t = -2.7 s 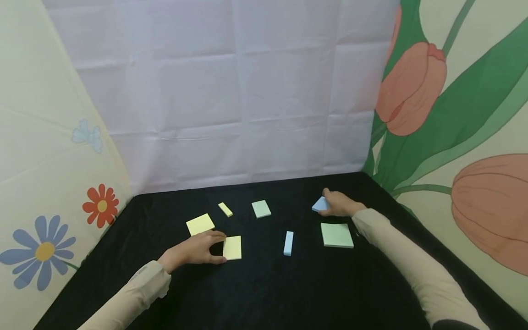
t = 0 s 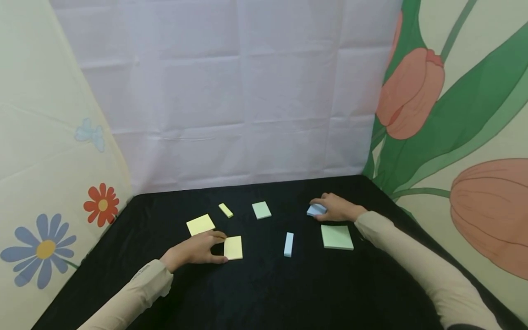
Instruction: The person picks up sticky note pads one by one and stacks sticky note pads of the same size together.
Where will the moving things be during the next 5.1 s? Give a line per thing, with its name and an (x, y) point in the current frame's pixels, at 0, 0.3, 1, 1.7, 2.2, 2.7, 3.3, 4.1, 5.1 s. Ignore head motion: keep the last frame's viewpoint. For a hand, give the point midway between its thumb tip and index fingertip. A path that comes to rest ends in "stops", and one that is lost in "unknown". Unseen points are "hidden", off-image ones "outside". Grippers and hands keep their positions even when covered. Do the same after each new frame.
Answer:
blue rectangular sticky note pad: (317, 210) (314, 211) (310, 214) (306, 218) (304, 218) (301, 218) (295, 222) (284, 225) (277, 229)
right hand: (324, 211) (322, 212) (317, 215) (314, 219) (312, 220) (309, 220) (302, 223) (292, 227) (286, 230)

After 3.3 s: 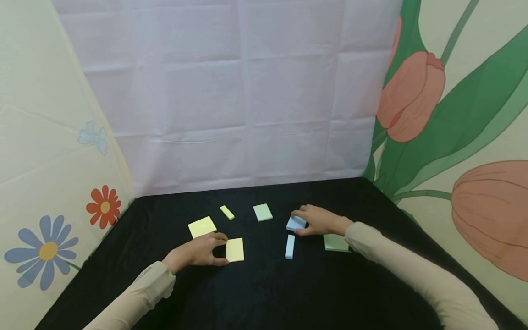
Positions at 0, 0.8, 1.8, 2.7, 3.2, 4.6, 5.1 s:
blue rectangular sticky note pad: (296, 224) (285, 227) (278, 231) (275, 234) (270, 237) (257, 241) (253, 242)
right hand: (304, 224) (293, 229) (287, 232) (283, 235) (278, 238) (264, 242) (260, 245)

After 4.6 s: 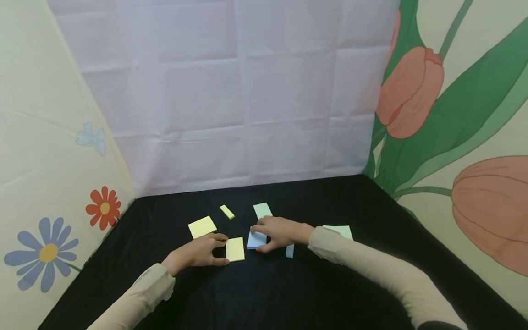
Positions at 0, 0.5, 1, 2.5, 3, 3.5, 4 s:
blue rectangular sticky note pad: (257, 240) (254, 241) (248, 244) (235, 247) stops
right hand: (265, 241) (261, 244) (255, 246) (242, 252) stops

